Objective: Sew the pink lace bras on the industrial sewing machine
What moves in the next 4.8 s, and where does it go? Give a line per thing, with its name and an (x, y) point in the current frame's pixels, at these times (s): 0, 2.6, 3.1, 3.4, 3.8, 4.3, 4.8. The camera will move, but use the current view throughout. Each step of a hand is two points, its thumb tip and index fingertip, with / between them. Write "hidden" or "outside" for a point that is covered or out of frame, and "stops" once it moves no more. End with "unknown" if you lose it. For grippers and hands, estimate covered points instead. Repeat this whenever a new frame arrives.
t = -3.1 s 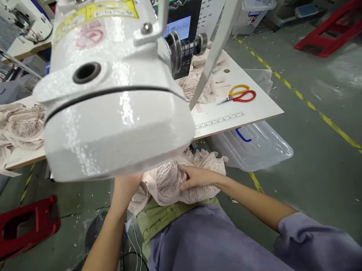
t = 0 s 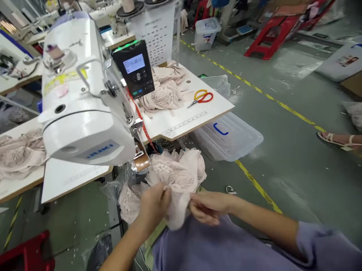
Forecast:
pink lace bra: (176, 192) (152, 157) (151, 160) (152, 157) (151, 186) (146, 172) (145, 171)
right hand: (188, 194)/(201, 208) (146, 156)/(147, 148) (164, 151)/(161, 154) (169, 145)/(168, 148) (147, 182)/(146, 187) unknown

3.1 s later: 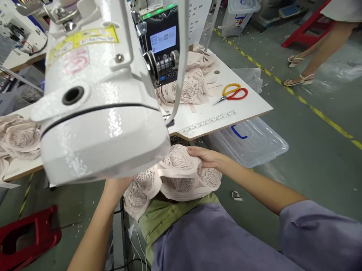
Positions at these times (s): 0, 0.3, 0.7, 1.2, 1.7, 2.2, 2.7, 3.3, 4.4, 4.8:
pink lace bra: (173, 164) (178, 164) (180, 206) (167, 180) (166, 179) (169, 177) (178, 180) (192, 175) (180, 188) hidden
pink lace bra: hidden hidden hidden hidden hidden hidden hidden hidden (170, 252) (171, 235)
left hand: (136, 162)/(129, 167) (128, 173)/(125, 169) (173, 195)/(168, 196) (143, 165)/(139, 175) (138, 168)/(136, 178) (165, 192)/(146, 174) unknown
right hand: (186, 154)/(179, 155) (195, 149)/(191, 150) (171, 195)/(167, 199) unknown

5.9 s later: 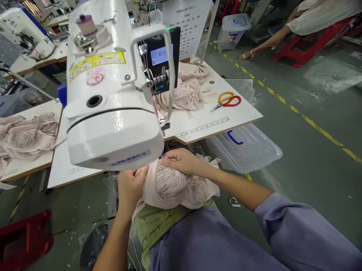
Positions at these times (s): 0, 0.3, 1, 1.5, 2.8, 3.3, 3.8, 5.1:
pink lace bra: (170, 183) (169, 181) (168, 184) (180, 183) hidden hidden (169, 215) (170, 174)
left hand: (147, 167)/(135, 183) (143, 168)/(130, 179) (137, 169)/(125, 180) (139, 167)/(137, 167) unknown
right hand: (159, 161)/(175, 165) (157, 160)/(166, 163) (182, 190)/(190, 195) (197, 184)/(195, 190) unknown

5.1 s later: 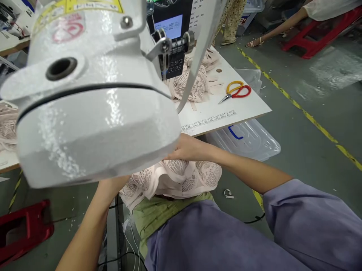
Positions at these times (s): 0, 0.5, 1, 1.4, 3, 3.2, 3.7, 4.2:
pink lace bra: (171, 172) (172, 168) (164, 164) (172, 163) (166, 176) (165, 174) (168, 171) (182, 172)

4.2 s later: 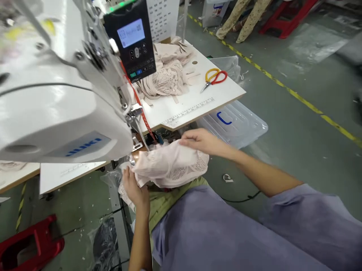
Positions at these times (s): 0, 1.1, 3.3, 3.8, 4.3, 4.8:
pink lace bra: (167, 162) (165, 173) hidden hidden hidden hidden
pink lace bra: hidden hidden (152, 169) (155, 169) (159, 167) (166, 192)
right hand: (181, 142)/(189, 146) (170, 178)/(166, 162) (144, 152)/(145, 148) (169, 175)/(172, 175) (178, 169)/(183, 176) (168, 179)/(163, 177)

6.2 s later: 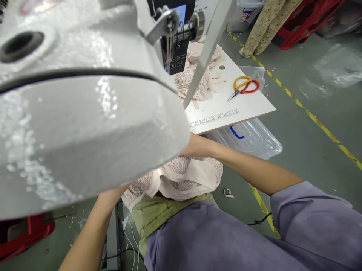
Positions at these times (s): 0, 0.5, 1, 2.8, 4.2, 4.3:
pink lace bra: (173, 172) (166, 169) (173, 163) (166, 175) (198, 170) (200, 167)

